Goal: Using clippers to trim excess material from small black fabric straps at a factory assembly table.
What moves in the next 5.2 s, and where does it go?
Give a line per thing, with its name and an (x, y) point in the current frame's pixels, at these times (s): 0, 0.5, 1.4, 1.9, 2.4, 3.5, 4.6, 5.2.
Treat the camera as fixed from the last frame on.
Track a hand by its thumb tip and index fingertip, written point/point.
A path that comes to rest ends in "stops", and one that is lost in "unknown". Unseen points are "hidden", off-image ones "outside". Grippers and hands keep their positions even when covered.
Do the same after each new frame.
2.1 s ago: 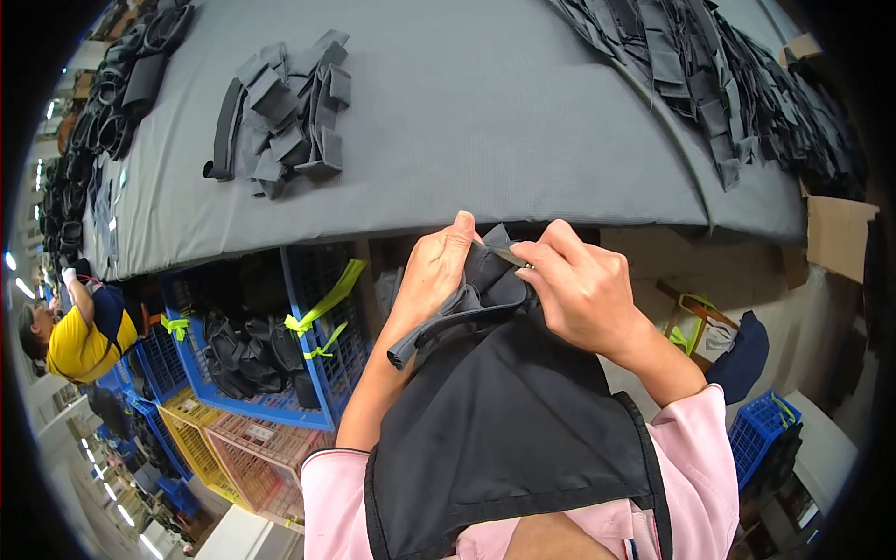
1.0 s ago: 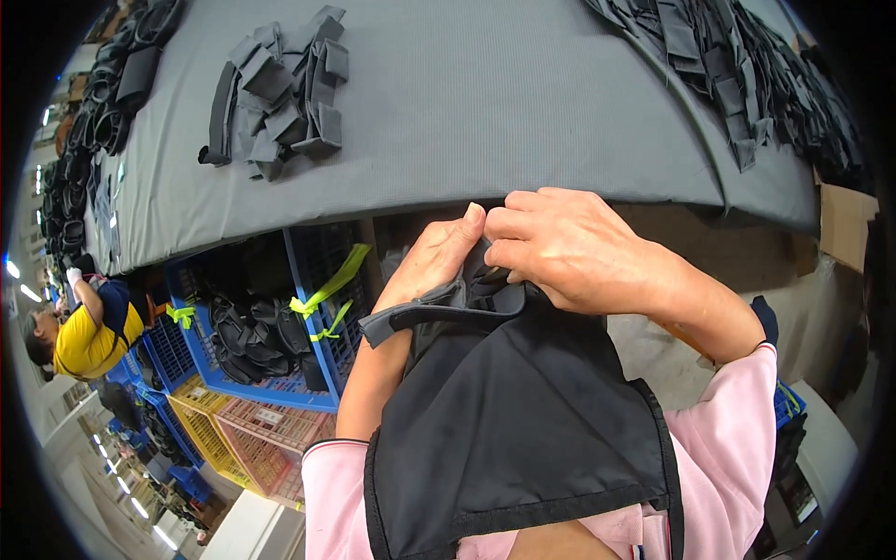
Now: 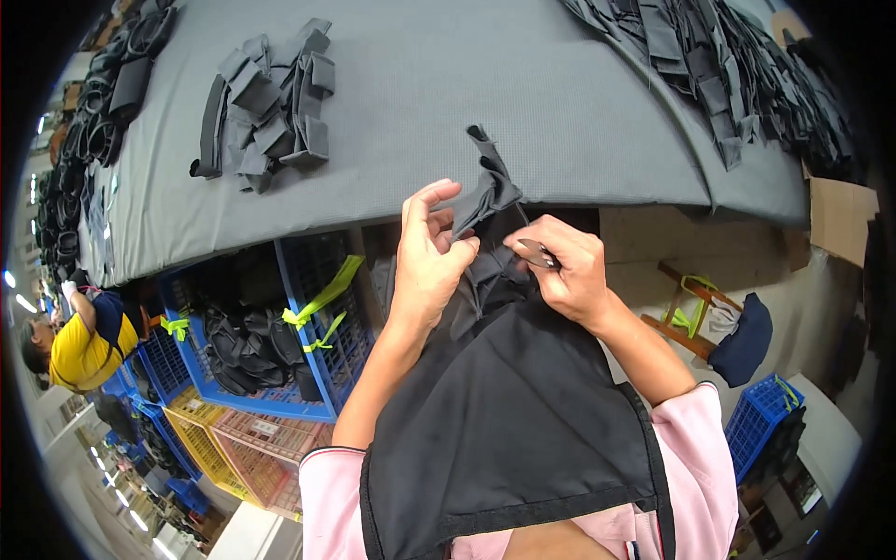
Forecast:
black and gray fabric strap: (483, 221) (471, 217) (486, 223) (445, 195) (440, 209) (443, 212) (454, 210) (460, 210)
thread clippers: (540, 255) (532, 253) (526, 255) (499, 239) (490, 283) (487, 286) (502, 253) (486, 254)
left hand: (475, 239)/(457, 189) (485, 263)/(468, 216) (495, 272)/(482, 217) (445, 202)/(461, 189) (393, 195)/(458, 183) (398, 197)/(462, 184) (419, 208)/(468, 193) (428, 212)/(474, 198)
right hand: (522, 242)/(515, 239) (532, 263)/(534, 232) (543, 258)/(547, 239) (490, 249)/(496, 225) (488, 293)/(496, 271) (488, 294)/(495, 278) (498, 264)/(508, 242) (498, 265)/(501, 246)

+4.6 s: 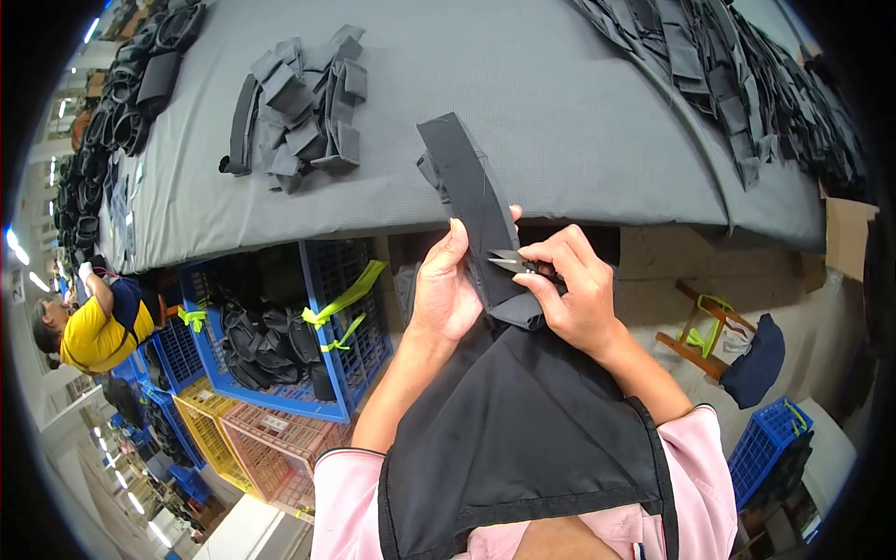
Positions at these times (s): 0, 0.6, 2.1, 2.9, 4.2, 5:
black and gray fabric strap: (480, 221) (486, 221) (482, 230) (487, 227) (487, 229) (504, 248)
thread clippers: (525, 265) (509, 265) (545, 264) (543, 271) (514, 277) (562, 241)
left hand: (447, 217)/(494, 205) (455, 222)/(500, 210) (448, 220)/(490, 213) (457, 225)/(492, 221) (462, 220)/(512, 232) (495, 230)/(490, 212)
right hand: (520, 276)/(531, 254) (520, 276)/(524, 258) (544, 274)/(556, 257) (543, 277)/(553, 262) (499, 285)/(507, 248) (562, 250)/(569, 223)

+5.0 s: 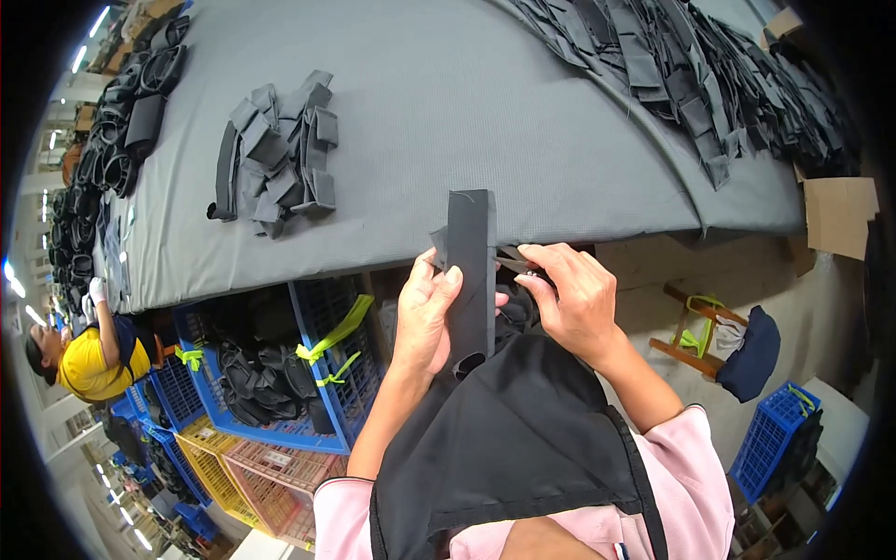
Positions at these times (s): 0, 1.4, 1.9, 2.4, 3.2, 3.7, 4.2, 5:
black and gray fabric strap: (470, 280) (477, 285) (477, 289) (480, 288) (490, 284) (494, 293) (469, 306) (458, 320)
thread clippers: (525, 267) (538, 274) (536, 274) (512, 263) (524, 229) (551, 216) (518, 215) (502, 220)
left hand: (458, 264)/(456, 246) (466, 267)/(458, 247) (466, 271)/(463, 251) (473, 274)/(466, 250) (482, 270)/(481, 245) (490, 231)/(520, 212) (483, 250)/(505, 231) (454, 263)/(480, 220)
right hand: (526, 276)/(529, 251) (535, 283)/(545, 267) (533, 278)/(542, 267) (516, 274)/(522, 256) (519, 242)/(524, 219) (534, 208)/(537, 209) (521, 209)/(514, 206) (493, 234)/(499, 213)

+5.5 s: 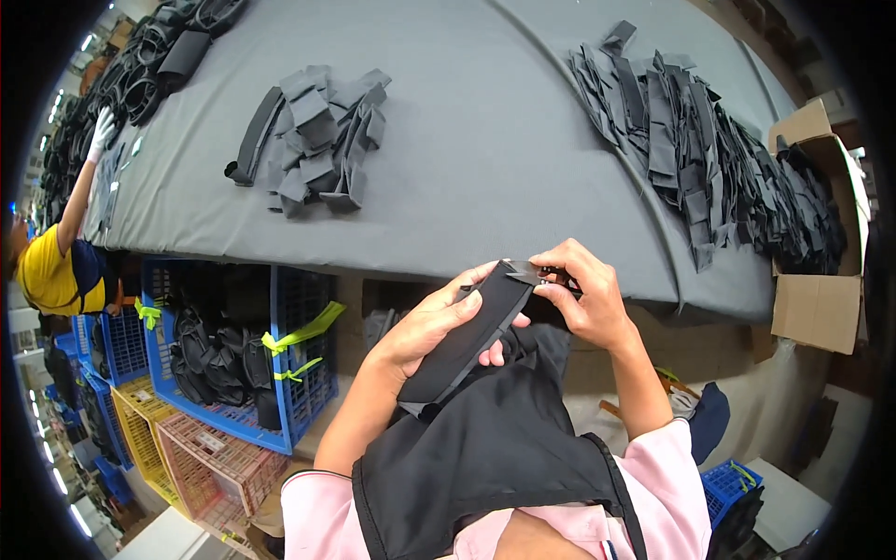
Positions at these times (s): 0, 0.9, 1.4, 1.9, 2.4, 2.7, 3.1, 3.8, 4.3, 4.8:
black and gray fabric strap: (469, 332) (478, 336) (478, 333) (473, 335) (477, 329) (483, 333) (511, 283) (503, 288) stops
thread clippers: (536, 273) (546, 276) (544, 271) (544, 278) (537, 274) (543, 278) (549, 257) (568, 232) (549, 237) (554, 239)
left hand: (481, 289)/(501, 265) (491, 295)/(512, 275) (495, 292)/(513, 273) (500, 298)/(513, 270) (509, 298)/(516, 268) (513, 303)/(521, 270) (516, 288)/(521, 255) (522, 293)/(531, 282) (513, 299)/(515, 281) (522, 302)/(524, 293)
right hand: (539, 284)/(540, 260) (550, 285)/(552, 264) (545, 278)/(545, 258) (545, 280)/(540, 266) (541, 281)/(539, 268) (544, 282)/(542, 270) (532, 256)/(535, 251) (544, 236)/(537, 233) (531, 237)/(531, 253) (537, 234)/(537, 249)

